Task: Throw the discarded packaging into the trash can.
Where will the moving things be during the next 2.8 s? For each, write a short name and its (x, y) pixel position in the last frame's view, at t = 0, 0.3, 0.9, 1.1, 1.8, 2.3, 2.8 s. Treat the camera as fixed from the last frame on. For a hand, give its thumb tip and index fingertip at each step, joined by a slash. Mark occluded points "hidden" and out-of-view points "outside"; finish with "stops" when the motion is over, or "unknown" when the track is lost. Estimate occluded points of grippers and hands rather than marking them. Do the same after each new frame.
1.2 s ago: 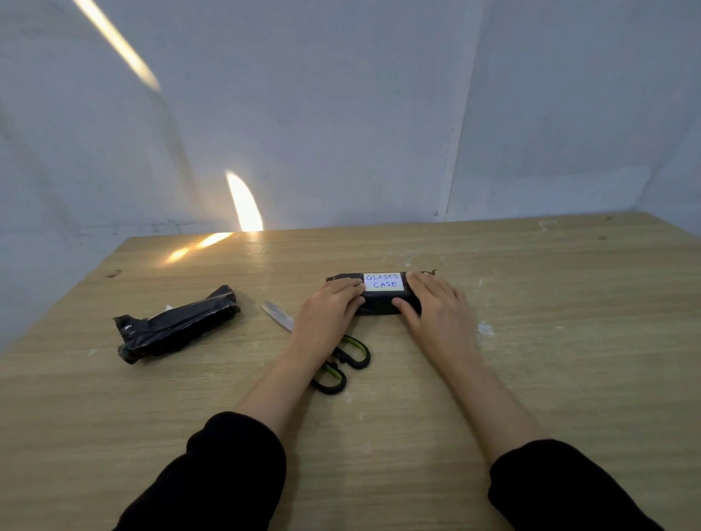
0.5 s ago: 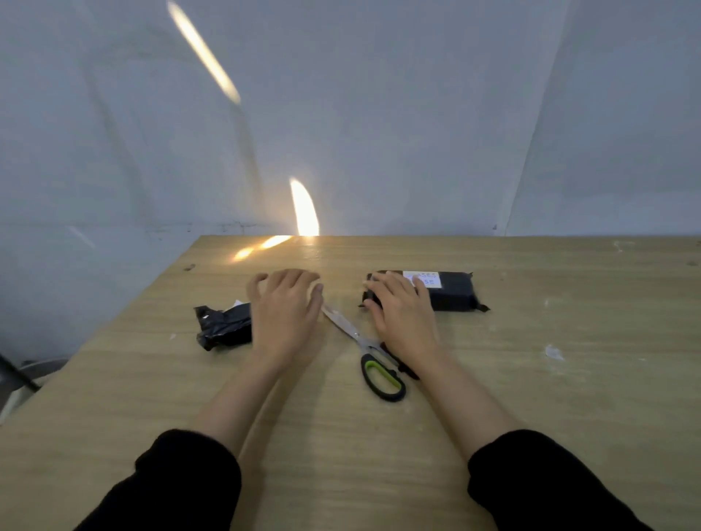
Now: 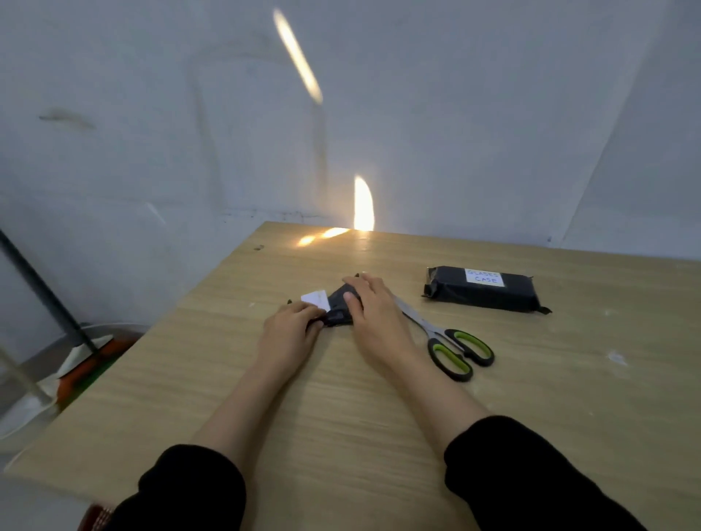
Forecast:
crumpled black plastic wrapper with white label: (326, 308) (329, 322) (258, 332) (156, 364) outside outside outside
left hand: (319, 319)/(324, 308) (309, 330)/(316, 325) (237, 315)/(249, 310) (131, 354)/(137, 334) outside outside outside
right hand: (350, 291)/(345, 274) (328, 316)/(328, 286) (266, 320)/(263, 313) (144, 362)/(139, 352) outside (143, 527)/(146, 518) outside

